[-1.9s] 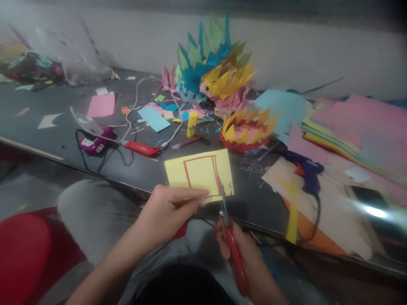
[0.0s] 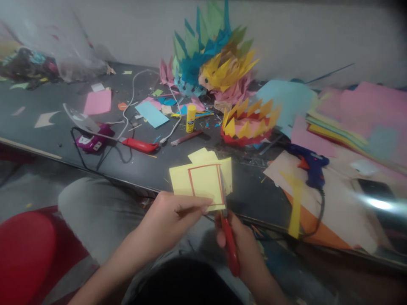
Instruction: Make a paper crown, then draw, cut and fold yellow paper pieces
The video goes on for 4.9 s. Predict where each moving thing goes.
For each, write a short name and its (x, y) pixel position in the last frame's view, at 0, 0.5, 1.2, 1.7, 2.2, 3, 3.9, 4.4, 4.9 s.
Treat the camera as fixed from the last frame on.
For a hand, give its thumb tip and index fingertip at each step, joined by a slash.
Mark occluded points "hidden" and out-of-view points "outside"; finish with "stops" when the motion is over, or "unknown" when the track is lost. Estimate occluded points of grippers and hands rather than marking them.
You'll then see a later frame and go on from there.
scissors with red and yellow handles: (225, 220) (225, 221) (227, 218) (230, 228) (228, 228) hidden (226, 225) (230, 225) (238, 223)
yellow paper with red rectangle outline: (205, 186) (207, 187) (206, 188) (206, 186) (204, 184) (206, 189) (209, 192) (210, 194) (207, 191)
left hand: (204, 208)/(213, 207) (205, 208)/(213, 209) (206, 208)/(212, 210) (204, 205)/(210, 189) (202, 204)/(207, 186) (204, 210)/(210, 193) (205, 212)/(212, 195) (207, 214)/(214, 199) (205, 211)/(210, 194)
right hand: (215, 225)/(210, 221) (215, 226)/(210, 223) (219, 215)/(213, 225) (226, 223)/(214, 227) (224, 218)/(213, 231) unknown

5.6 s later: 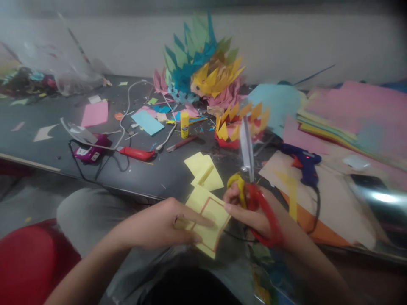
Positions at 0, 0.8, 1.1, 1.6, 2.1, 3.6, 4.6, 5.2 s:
scissors with red and yellow handles: (251, 188) (258, 208) (234, 240) (229, 237) (227, 234) hidden (226, 236) (223, 234)
yellow paper with red rectangle outline: (207, 221) (201, 194) (195, 185) (195, 187) (194, 187) (198, 196) (194, 192) (192, 192)
left hand: (197, 239)/(213, 227) (208, 206)/(211, 202) (201, 196)/(203, 193) (200, 197)/(204, 195) (199, 198)/(204, 195) (203, 209)/(208, 209) (200, 205)/(203, 201) (197, 203)/(201, 199)
right hand: (225, 204)/(233, 201) (241, 212)/(232, 209) (244, 260)/(221, 239) (221, 228)/(213, 229) (222, 222)/(214, 236) unknown

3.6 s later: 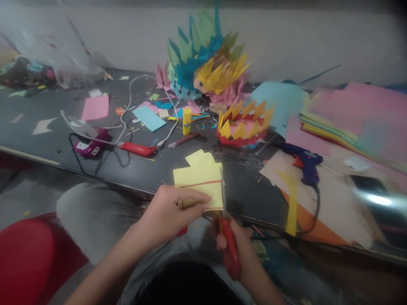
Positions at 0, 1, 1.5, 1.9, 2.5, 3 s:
scissors with red and yellow handles: hidden (227, 232) (224, 231) (225, 230) (225, 227) (232, 220)
left hand: (205, 205)/(209, 206) (202, 201)/(205, 198) (199, 200)/(203, 196) (201, 203)/(206, 202) (204, 209)/(208, 207) (207, 213)/(213, 212)

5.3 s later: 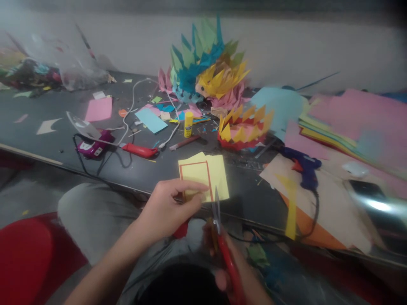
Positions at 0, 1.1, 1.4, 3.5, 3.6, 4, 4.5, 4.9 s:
scissors with red and yellow handles: (220, 237) (217, 233) (216, 232) (219, 225) (224, 220) (253, 188) (256, 196) (258, 199)
yellow paper with red rectangle outline: (197, 180) (196, 181) (196, 181) (203, 197) (203, 197) (209, 213) (207, 201) (205, 203)
left hand: (201, 195)/(208, 190) (200, 195)/(207, 192) (200, 196)/(207, 191) (205, 214)/(215, 214) (205, 213)/(215, 211) (203, 232)/(215, 233) (197, 209)/(207, 209) (209, 212)/(214, 216)
right hand: (201, 279)/(202, 223) (215, 220)/(206, 239) (213, 220)/(205, 243) (206, 225)/(205, 229) unknown

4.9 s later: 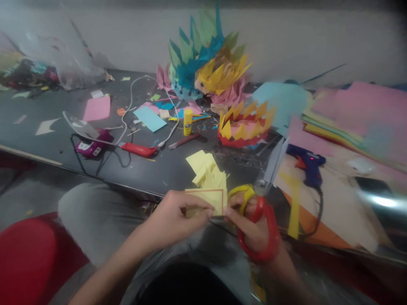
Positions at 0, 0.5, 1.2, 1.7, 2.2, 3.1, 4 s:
scissors with red and yellow handles: (259, 198) (231, 241) (227, 236) (225, 233) (227, 224) (225, 229) (228, 227)
yellow paper with red rectangle outline: (205, 202) (193, 185) (197, 188) stops
left hand: (209, 212)/(215, 216) (202, 194)/(203, 193) (204, 199)/(208, 198) (203, 201)/(208, 201) (204, 202)/(209, 200) (203, 202)/(209, 202) (202, 200)/(206, 199)
right hand: (221, 207)/(233, 205) (230, 235)/(217, 244) (222, 223)/(209, 233) (222, 221)/(214, 247) (223, 213)/(213, 230) (222, 229)/(209, 228) (230, 237)/(212, 229)

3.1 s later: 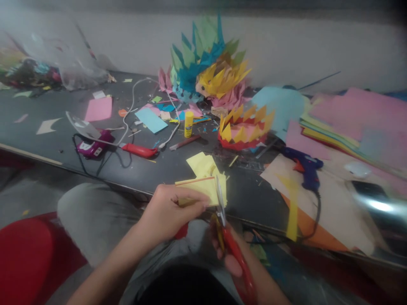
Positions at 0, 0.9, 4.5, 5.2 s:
scissors with red and yellow handles: (225, 230) (228, 228) (225, 229) (253, 197)
yellow paper with red rectangle outline: (198, 191) (195, 190) (199, 200) (208, 216)
left hand: (203, 203)/(209, 203) (202, 201)/(207, 200) (198, 203)/(204, 201) (205, 219)/(213, 219)
right hand: (222, 230)/(209, 229) (229, 239)/(212, 231) (221, 223)/(214, 241) (219, 205)/(229, 204)

